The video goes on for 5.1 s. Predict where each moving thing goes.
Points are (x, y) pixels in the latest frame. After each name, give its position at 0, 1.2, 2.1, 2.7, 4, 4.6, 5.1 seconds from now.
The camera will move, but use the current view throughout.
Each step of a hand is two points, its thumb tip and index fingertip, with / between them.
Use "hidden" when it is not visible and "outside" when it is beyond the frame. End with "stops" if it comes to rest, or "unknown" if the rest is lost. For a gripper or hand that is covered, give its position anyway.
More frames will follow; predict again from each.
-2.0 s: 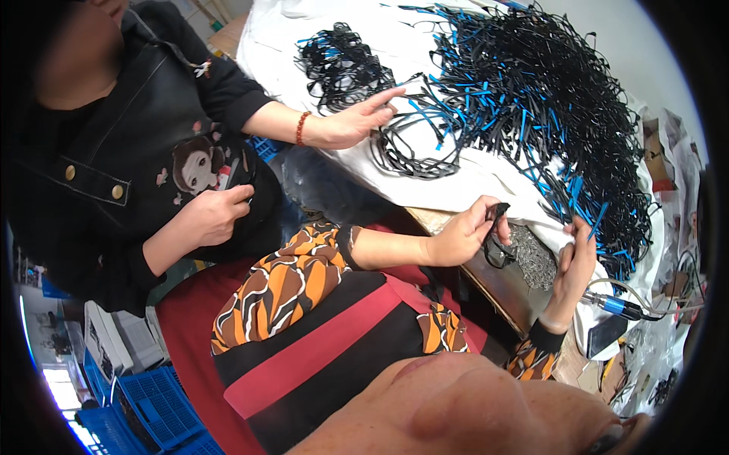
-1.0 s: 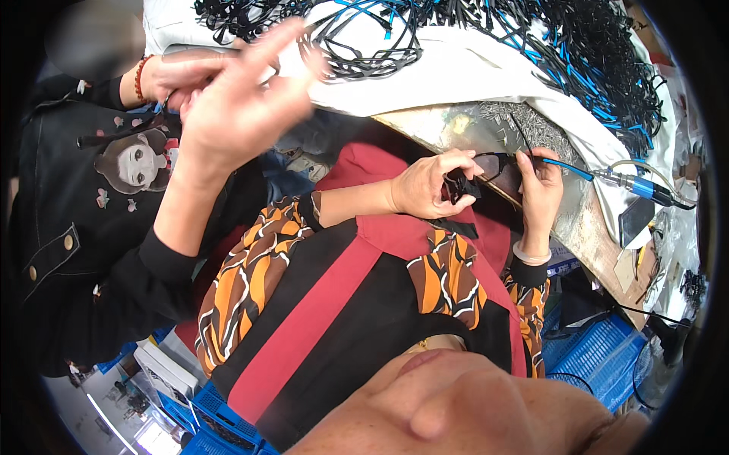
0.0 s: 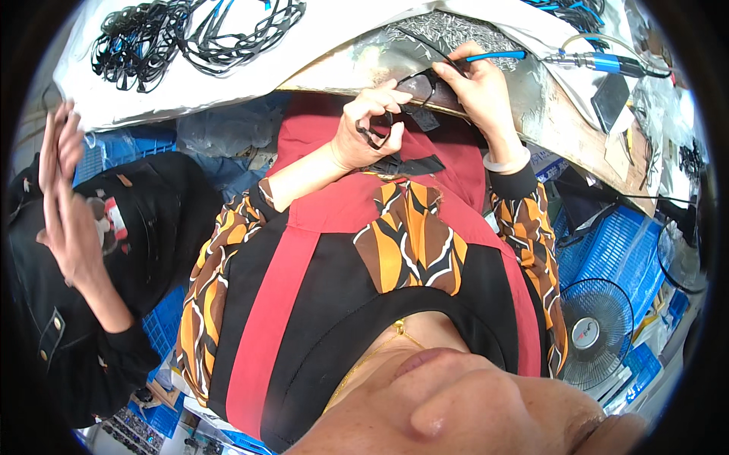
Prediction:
black glasses frame: (395, 106) (386, 128) (393, 133) (382, 65) (398, 154) (403, 157) (404, 164)
blue and black temple arm: (484, 57) (414, 127) (410, 133) (355, 17) (274, 116) (276, 119) (272, 125)
blue and black temple arm: (439, 52) (498, 59) (444, 63) (511, 78) (414, 63) (415, 65) (416, 71)
blue electric screwdriver: (604, 63) (604, 63) (604, 63) (604, 63) (589, 90) (578, 101) (577, 109)
left hand: (396, 122)/(381, 105) (391, 81)/(426, 115) (394, 86)/(430, 116) (360, 32)/(353, 5) (421, 108)/(438, 129) (426, 109)/(446, 135) (424, 114)/(446, 139)
right hand: (434, 65)/(445, 59) (445, 70)/(452, 58) (440, 57)/(443, 56) (523, 50)/(536, 38) (583, 55)/(586, 47) (570, 76)/(581, 64) (572, 86)/(582, 72)

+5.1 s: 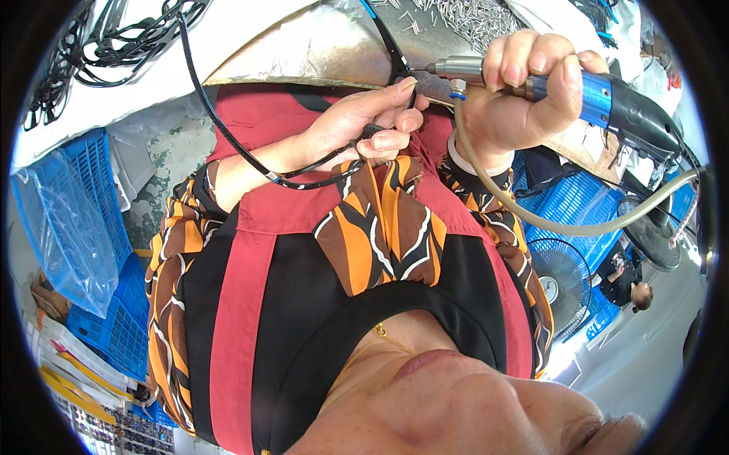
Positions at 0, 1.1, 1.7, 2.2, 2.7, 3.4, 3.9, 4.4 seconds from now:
black glasses frame: (364, 134) (341, 112) (341, 90) (341, 104) (336, 94) (122, 188) (111, 209) (95, 215)
blue and black temple arm: (207, 105) (280, 198) (404, 204) (404, 214) (407, 194) (62, 106) (39, 134) (29, 136)
blue and black temple arm: (380, 27) (340, 6) (456, 97) (457, 111) (435, 111) (174, 104) (145, 122) (139, 127)
blue electric screwdriver: (579, 96) (573, 33) (585, 33) (588, 45) (587, 46) (623, 61) (636, 82) (636, 82)
left hand: (388, 77)/(414, 105) (354, 36)/(382, 55) (352, 107)/(351, 91) (345, 117)/(346, 105) (337, 103)/(335, 101) (166, 187)/(117, 182) (135, 207)/(94, 208) (119, 204)/(85, 209)
right hand: (581, 73)/(596, 62) outside outside outside outside (569, 30)/(604, 38) outside outside

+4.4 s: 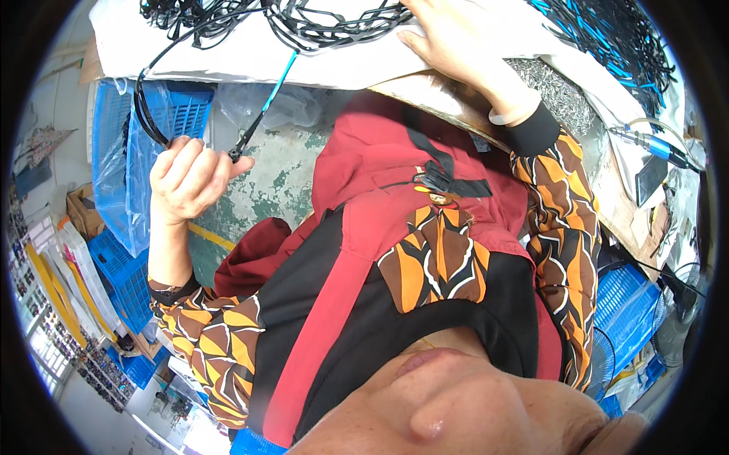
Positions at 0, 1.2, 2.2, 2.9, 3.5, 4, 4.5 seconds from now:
black glasses frame: (199, 154) (326, 97) (321, 71) (301, 67) (340, 86) (360, 85) (368, 79)
blue and black temple arm: (162, 55) (254, 50) (259, 36) (277, 7) (295, 22) (312, 21) (319, 20)
blue and black temple arm: (269, 102) (381, 30) (378, 12) hidden hidden hidden hidden
small stack of assembled glasses: (336, 20) (352, 13) (345, 9) (371, 30) (380, 15) (403, 24) (382, 44)
left hand: (225, 156)/(192, 144) (361, 100)/(343, 88) (364, 81)/(352, 59) (349, 90)/(336, 59) (386, 101)/(369, 65) (406, 99)/(383, 52) (396, 102)/(394, 56)
right hand: (409, 7)/outside outside outside (419, 43)/(395, 44) (370, 13)/outside (401, 8)/outside (399, 59)/(395, 48)

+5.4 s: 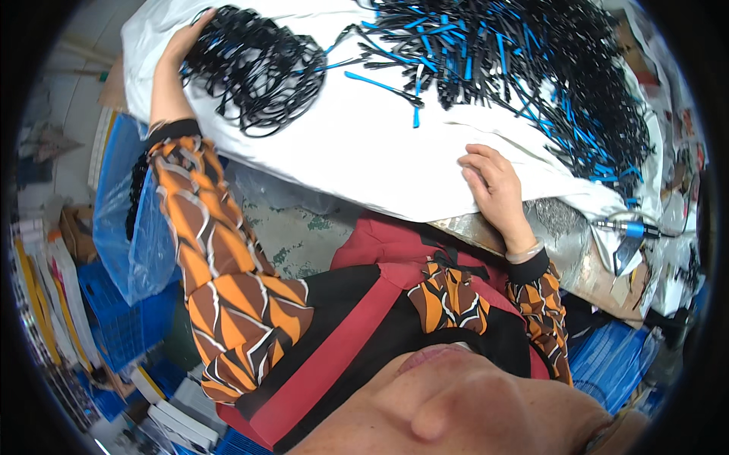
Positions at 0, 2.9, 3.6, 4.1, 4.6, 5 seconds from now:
black glasses frame: hidden hidden hidden (493, 245) (500, 251) (504, 257)
blue and black temple arm: hidden (584, 256) (551, 235) (555, 238) (559, 244) (561, 246)
blue and black temple arm: hidden (582, 265) (553, 242) (561, 232) (566, 242) (568, 237)
right hand: (468, 169)/(464, 158) (566, 246)/(561, 244) (537, 232)/(540, 227) (552, 215)/(554, 206) (550, 235)/(547, 230) (547, 238)/(550, 229)

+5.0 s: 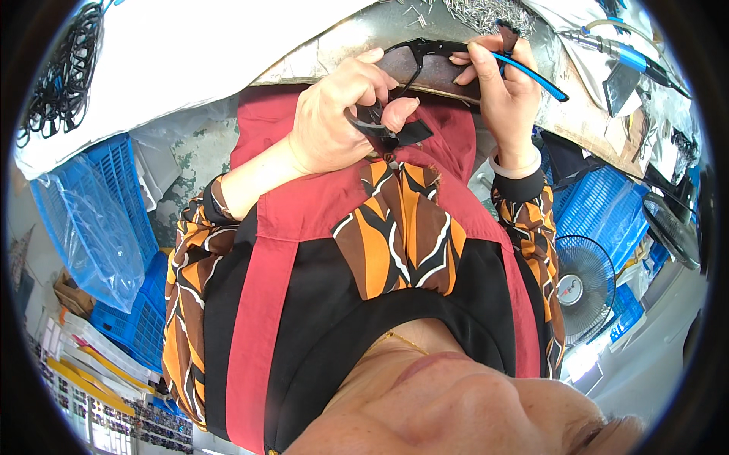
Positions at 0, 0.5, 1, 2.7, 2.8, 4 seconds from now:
black glasses frame: (390, 91) (388, 93) (391, 89) (300, 12) (304, 16) (380, 129)
blue and black temple arm: (499, 58) (467, 28) (494, 37) (506, 152) (496, 167) (459, 214)
blue and black temple arm: (506, 43) (466, 16) (480, 13) hidden hidden hidden
left hand: (417, 112)/(371, 106) (400, 98)/(368, 100) (409, 99)/(363, 106) outside outside (378, 56)/(430, 109)
right hand: (468, 47)/(470, 35) (446, 6)/(450, 5) (453, 24)/(464, 12) unknown

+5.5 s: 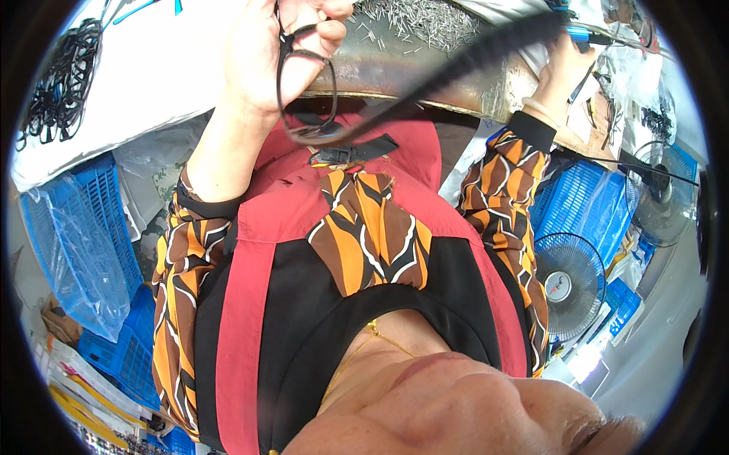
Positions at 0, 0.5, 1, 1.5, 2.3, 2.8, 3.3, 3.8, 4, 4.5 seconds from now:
blue electric screwdriver: (583, 36) (542, 53) (552, 65) (543, 78) (522, 36) (524, 25) (521, 21) (497, 19) (519, 31) (582, 38)
black glasses frame: (294, 45) (350, 145) (355, 138) (359, 137) (323, 61) (328, 107) (328, 105) (336, 106) (322, 113) (195, 32)
blue and black temple arm: (450, 74) (212, 118) (219, 117) (218, 111) (378, 182) (395, 207) (395, 201) (409, 193) (403, 204) hidden
blue and black temple arm: hidden (380, 43) (376, 45) (375, 48) (454, 116) (432, 107) (429, 102) (420, 120) (410, 92) hidden
left hand: outside (387, 95)/(402, 124) (386, 88)/(408, 115) (389, 83)/(411, 113) (305, 45)/(313, 25) (357, 117)/(359, 101) (360, 120)/(360, 105) (369, 130)/(362, 117) (341, 135)/(330, 120) outside
right hand: (561, 21)/(586, 35) (537, 15)/(529, 13) (553, 31)/(553, 24) (535, 55)/(542, 39) outside outside outside outside (481, 0)/outside outside

